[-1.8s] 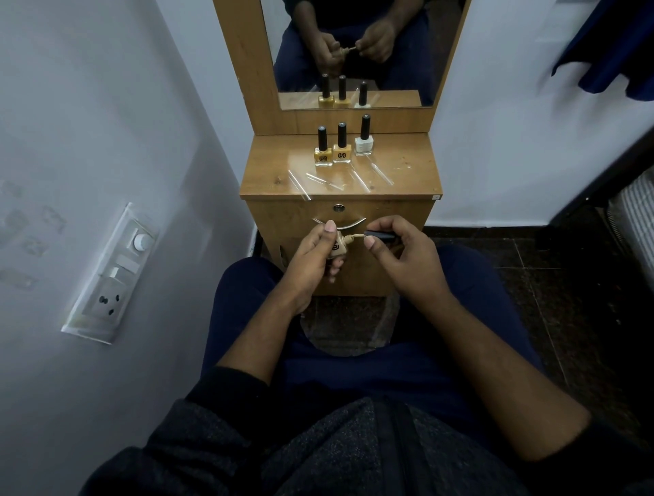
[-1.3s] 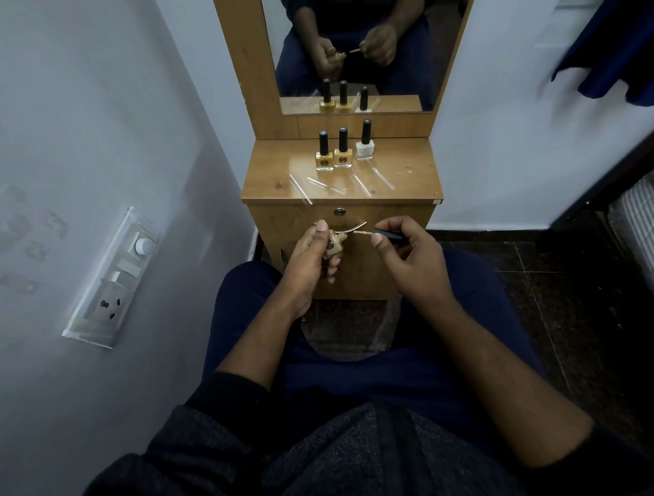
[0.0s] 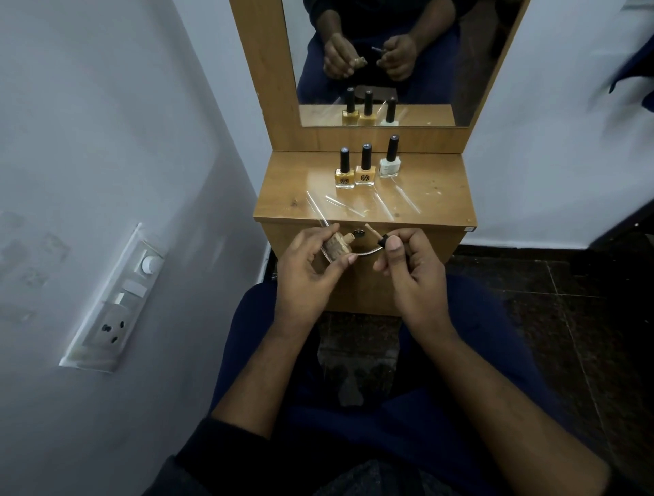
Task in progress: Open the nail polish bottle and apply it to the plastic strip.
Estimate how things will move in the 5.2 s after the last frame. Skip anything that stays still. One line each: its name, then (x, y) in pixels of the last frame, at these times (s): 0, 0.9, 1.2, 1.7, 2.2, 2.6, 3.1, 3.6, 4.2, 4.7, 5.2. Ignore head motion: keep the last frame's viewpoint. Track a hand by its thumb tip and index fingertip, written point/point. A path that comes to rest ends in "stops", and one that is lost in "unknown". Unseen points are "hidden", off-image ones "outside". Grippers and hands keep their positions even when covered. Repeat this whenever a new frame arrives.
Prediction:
beige nail polish bottle: (337, 246) (308, 198) (281, 186) (294, 184) (299, 179) stops
black nail polish cap with brush: (384, 241) (368, 204) (365, 203) (362, 203) (361, 204) (364, 204) (367, 206) (342, 209) (362, 194) (335, 202) (333, 194)
clear plastic strip: (345, 207) (345, 207) (345, 207) (345, 207) (345, 207) (345, 207) (345, 207) (335, 198) (332, 187) stops
left hand: (351, 256)/(335, 224) (320, 201)/(301, 185) (294, 184)/(290, 175) (296, 187)/(291, 172) (303, 189)/(280, 167) (298, 234)/(321, 200) (322, 226)/(315, 200) (313, 227)/(303, 205) (316, 229)/(309, 207) (306, 228)/(302, 210) (306, 224)/(301, 212)
right hand: (392, 238)/(382, 242) (375, 201)/(366, 210) (372, 201)/(365, 212) (368, 202)/(364, 211) (367, 202)/(362, 212) (369, 201)/(364, 212) (372, 203)/(367, 213) (348, 204)/(348, 213) (366, 190)/(368, 198) (326, 202)/(331, 193) (326, 197)/(328, 184)

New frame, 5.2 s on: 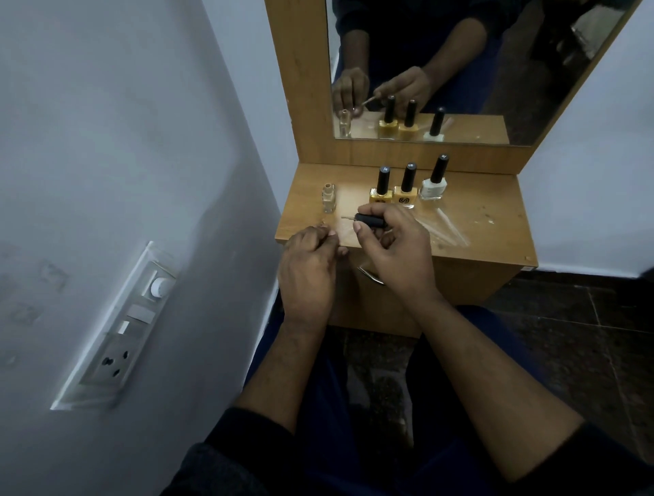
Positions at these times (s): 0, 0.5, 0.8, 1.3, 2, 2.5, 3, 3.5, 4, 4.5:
black nail polish cap with brush: (369, 220) (377, 214) (378, 214) (401, 215) (389, 220) (400, 215) (397, 218) (388, 222) (391, 223) (396, 220)
left hand: (333, 249)/(329, 235) (336, 246)/(329, 235) (336, 244)/(332, 236) (338, 251)/(344, 236) stops
right hand: (360, 224)/(363, 208) (369, 218)/(367, 211) (369, 217)/(366, 213) (389, 220)/(386, 217) (377, 225)/(375, 223) (388, 221)/(385, 220) (386, 225)/(383, 223) (379, 231)/(377, 229) (381, 232)/(378, 228) (385, 227)/(381, 225)

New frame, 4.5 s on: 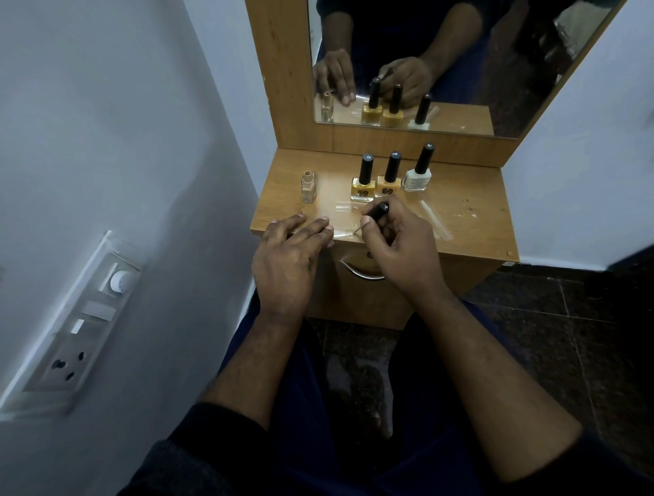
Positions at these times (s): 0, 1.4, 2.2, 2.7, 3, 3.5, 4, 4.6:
beige nail polish bottle: (309, 186) (309, 186) (309, 186) (309, 186) (309, 186) (309, 186) (309, 186) (310, 199)
black nail polish cap with brush: (378, 212) (395, 207) (406, 209) (400, 212) (402, 210) (404, 212) (390, 200) (414, 195)
clear plastic strip: (338, 235) (338, 231) (325, 223) stops
left hand: (316, 240)/(325, 225) (323, 239)/(325, 224) (305, 233)/(310, 217) (308, 238)/(313, 219) (302, 248)/(311, 230) (303, 229)/(305, 223) (322, 193)/(281, 177) (319, 203)/(305, 189)
right hand: (366, 219)/(363, 216) (381, 214)/(381, 203) (393, 215)/(393, 206) (387, 215)/(391, 202) (390, 213)/(393, 201) (391, 215)/(393, 204) (379, 200)/(384, 187) (400, 199)/(405, 179)

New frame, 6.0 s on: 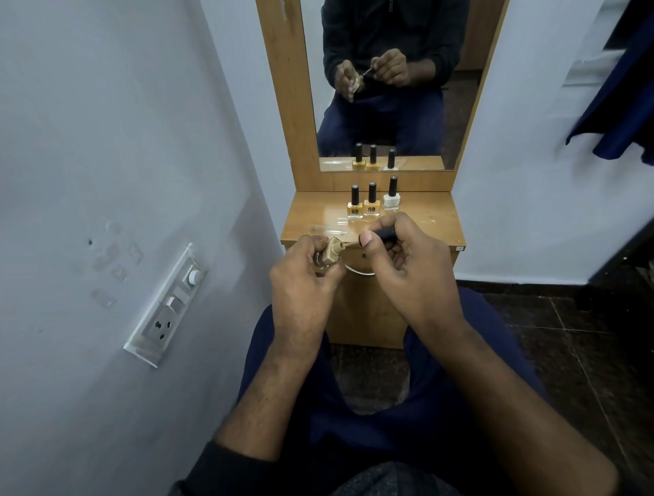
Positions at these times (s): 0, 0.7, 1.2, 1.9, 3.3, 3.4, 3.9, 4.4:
beige nail polish bottle: (329, 253) (340, 255) (352, 262) (350, 276) (343, 270) (345, 270) (336, 272) (339, 274)
black nail polish cap with brush: (381, 235) (371, 246) (376, 250) (370, 278) (363, 272) (363, 271) (351, 275) (354, 277)
left hand: (342, 256)/(331, 241) (348, 259)/(339, 244) (349, 248)/(358, 249) (341, 248)/(347, 262) (333, 248)/(339, 259) (333, 247)/(338, 258) (324, 241)/(340, 257) (328, 247)/(336, 261)
right hand: (367, 234)/(370, 232) (360, 250)/(361, 241) (371, 255)/(366, 244) (361, 251)/(376, 302) (370, 248)/(377, 288) (370, 245)/(372, 292) (353, 274)/(370, 287) (356, 255)/(355, 296)

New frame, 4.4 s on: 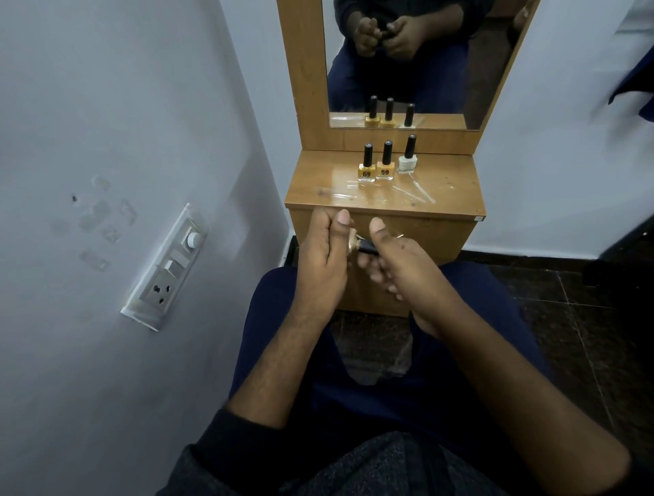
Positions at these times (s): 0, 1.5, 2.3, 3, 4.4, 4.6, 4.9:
black nail polish cap with brush: (368, 246) (355, 244) (366, 241) (371, 233) (376, 236) (367, 232) (368, 234)
left hand: (341, 213)/(348, 228) (330, 210)/(345, 225) (348, 222)/(351, 231) (368, 240)/(358, 226) (372, 243)/(364, 240) (365, 237)/(355, 229) (366, 240)/(353, 235)
right hand: (372, 222)/(368, 267) (364, 240)/(380, 264) (375, 225)/(387, 261) (380, 216)/(386, 244) (380, 215)/(381, 243) (376, 219)/(384, 238) (375, 216)/(382, 245)

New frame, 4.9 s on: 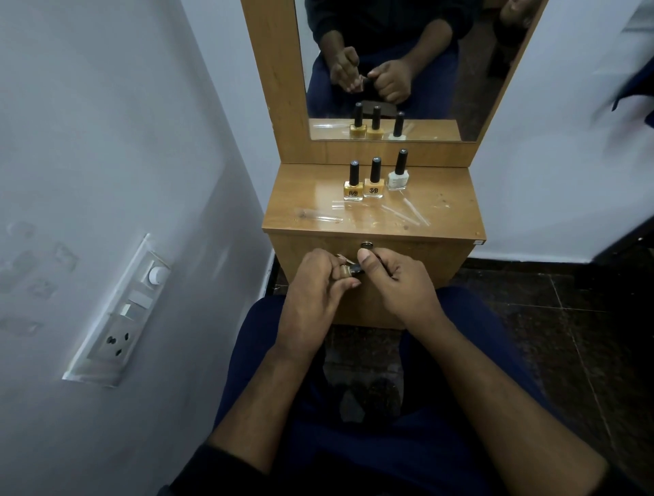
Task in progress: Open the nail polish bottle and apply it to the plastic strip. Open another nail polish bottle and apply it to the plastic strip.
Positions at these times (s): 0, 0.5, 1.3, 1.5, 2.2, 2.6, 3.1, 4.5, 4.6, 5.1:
beige nail polish bottle: (342, 271) (340, 268) (336, 264) (340, 264) (332, 237) (328, 222) (306, 185) (315, 192) stops
black nail polish cap with brush: (357, 270) (365, 270) (355, 253) (357, 251) (352, 242) (333, 195) (306, 163) (313, 174) stops
yellow nail polish bottle: (354, 187) (354, 187) (354, 187) (354, 187) (354, 187) (354, 187) hidden (354, 179) (358, 206) (363, 294)
left hand: (354, 277)/(338, 275) (352, 278)/(350, 280) (351, 266)/(339, 262) (339, 263)/(335, 269) (344, 259)/(331, 262) (329, 241)/(309, 231) (318, 231)/(293, 214) (339, 244)/(328, 223) (349, 249)/(324, 217) (391, 309)/(375, 285)
right hand: (363, 250)/(372, 281) (365, 250)/(373, 279) (358, 251)/(353, 241) (356, 249)/(353, 241) (350, 247)/(347, 238) (331, 200)/(329, 182) (304, 164)/(308, 155) (356, 169)/(365, 159) (361, 197)/(369, 189) (385, 279)/(386, 280)

